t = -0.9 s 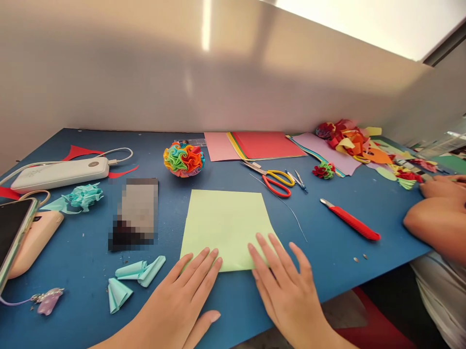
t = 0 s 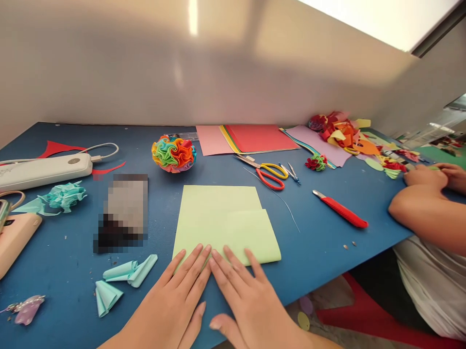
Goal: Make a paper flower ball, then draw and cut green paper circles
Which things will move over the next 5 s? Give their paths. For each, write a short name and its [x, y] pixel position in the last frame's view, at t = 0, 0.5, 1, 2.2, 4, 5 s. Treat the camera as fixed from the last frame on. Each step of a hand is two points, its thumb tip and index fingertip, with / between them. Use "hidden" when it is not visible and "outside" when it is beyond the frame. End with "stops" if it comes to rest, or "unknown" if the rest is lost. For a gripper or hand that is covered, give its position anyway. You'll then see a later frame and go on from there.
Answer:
light green paper sheet: [224, 224] [222, 227] [218, 249] [211, 205] [219, 270] [220, 209]
left hand: [205, 297]/[224, 263] [194, 308]/[207, 265] outside/[204, 318] [187, 231]/[197, 206] [162, 328]/[200, 296] [171, 284]/[198, 268]
right hand: [216, 308]/[212, 260] [258, 288]/[260, 249] [283, 309]/[273, 284] [247, 191]/[243, 182] [292, 318]/[275, 308] [261, 213]/[257, 219]

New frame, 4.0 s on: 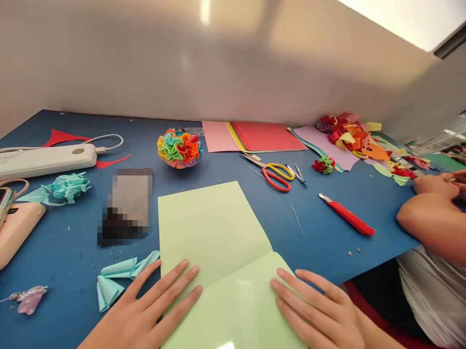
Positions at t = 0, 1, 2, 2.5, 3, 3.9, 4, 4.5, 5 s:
light green paper sheet: [222, 269] [224, 207] [223, 214] [219, 226] [220, 246] [214, 217] [212, 217] [213, 212] [214, 209]
left hand: [163, 325]/[202, 295] [174, 282]/[202, 268] [214, 274]/[224, 237] [204, 284]/[223, 262] [161, 290]/[182, 266] [207, 287]/[224, 255] [213, 288]/[223, 250] [211, 276]/[219, 239] [211, 267]/[219, 229]
right hand: [295, 323]/[277, 312] [267, 214]/[262, 220] [260, 226]/[279, 239] [269, 250]/[262, 243] [276, 281]/[261, 272] [260, 231]/[267, 248] [258, 228]/[270, 245] [248, 247]/[244, 217] [247, 252]/[242, 215]

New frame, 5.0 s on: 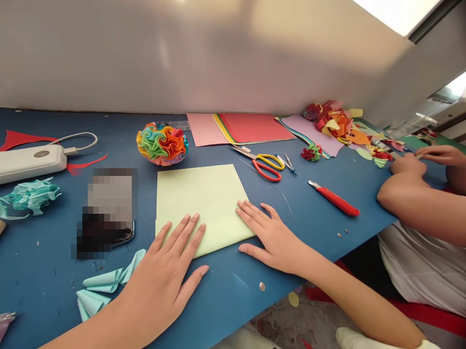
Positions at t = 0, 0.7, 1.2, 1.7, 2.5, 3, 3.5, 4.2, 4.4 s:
blue and silver drawing compass: [287, 163] [289, 163] [283, 171] [219, 213] [246, 204] [244, 205] [290, 213] [277, 211] [277, 211]
left hand: [206, 266]/[211, 226] [207, 265]/[221, 235] [213, 271]/[225, 239] [212, 275]/[223, 241] unknown
right hand: [241, 246]/[235, 210] [295, 171]/[295, 172] [311, 153]/[306, 156] [239, 201]/[237, 207] [262, 196]/[260, 199] [265, 196]/[263, 198] [268, 189]/[276, 200] [215, 254]/[200, 226] [216, 253]/[202, 226]

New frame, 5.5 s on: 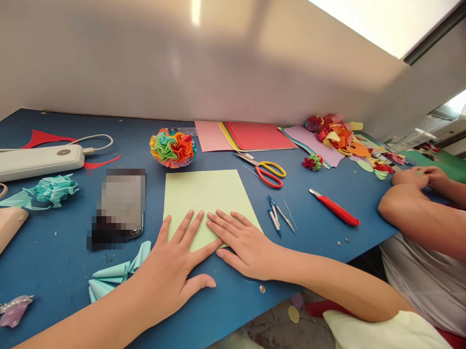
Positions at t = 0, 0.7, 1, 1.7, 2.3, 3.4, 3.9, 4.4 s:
light green paper sheet: [208, 207] [207, 207] [208, 209] [206, 241] [217, 257] [210, 241] [223, 232] [226, 232]
left hand: [214, 277]/[225, 238] [212, 278]/[226, 245] [203, 284]/[215, 246] [182, 248]/[183, 243] [190, 232]/[181, 213] [174, 225]/[179, 220] [178, 238]/[208, 216] [200, 252]/[216, 223]
right hand: [219, 253]/[206, 223] [223, 249]/[207, 224] [228, 251]/[215, 222] [258, 228]/[252, 233] [238, 199]/[238, 204] [250, 215]/[237, 210] [244, 209]/[236, 208] [248, 203]/[235, 201]

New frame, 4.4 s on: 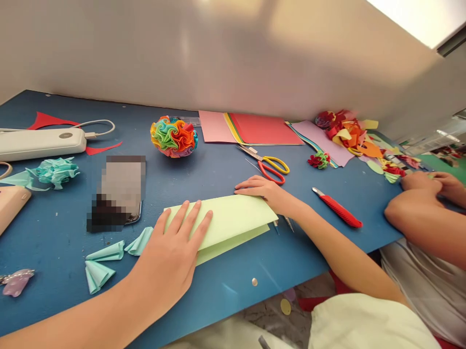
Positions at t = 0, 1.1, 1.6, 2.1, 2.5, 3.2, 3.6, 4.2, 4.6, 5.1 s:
light green paper sheet: [222, 225] [216, 228] [216, 229] [221, 233] [222, 232] [221, 236] [220, 236] [219, 237] [218, 245] [218, 246]
left hand: [195, 242]/[213, 215] [214, 266]/[221, 228] [209, 255]/[217, 226] [210, 256]/[220, 223] [209, 255]/[220, 222] [210, 259]/[217, 225] [210, 263]/[217, 229] [197, 234]/[206, 212] [195, 215]/[197, 220] [191, 224]/[205, 221]
right hand: [248, 197]/[234, 195] [231, 227]/[219, 203] [230, 224]/[218, 200] [229, 209]/[223, 203] [227, 208]/[225, 203] [227, 211]/[224, 204] [229, 212]/[224, 204] [226, 214]/[229, 209] [226, 215]/[228, 216] [225, 215]/[222, 213]

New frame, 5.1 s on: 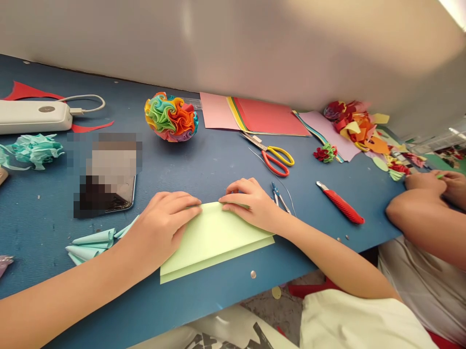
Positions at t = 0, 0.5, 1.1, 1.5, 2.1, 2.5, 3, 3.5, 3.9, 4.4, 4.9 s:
left hand: [187, 213]/[202, 211] [209, 267]/[211, 219] [204, 265]/[216, 227] [204, 283]/[218, 231] [206, 267]/[218, 225] [206, 257]/[216, 219] [202, 247]/[213, 214] [199, 240]/[217, 214] [202, 216]/[209, 206] [203, 211]/[201, 217] [198, 212]/[207, 209]
right hand: [225, 205]/[221, 203] [227, 208]/[222, 203] [234, 256]/[225, 243] [233, 263]/[225, 248] [233, 269]/[226, 249] [234, 262]/[224, 238] [234, 271]/[222, 229] [232, 274]/[220, 226] [232, 277]/[220, 224] [237, 248]/[222, 215] [238, 238]/[223, 206]

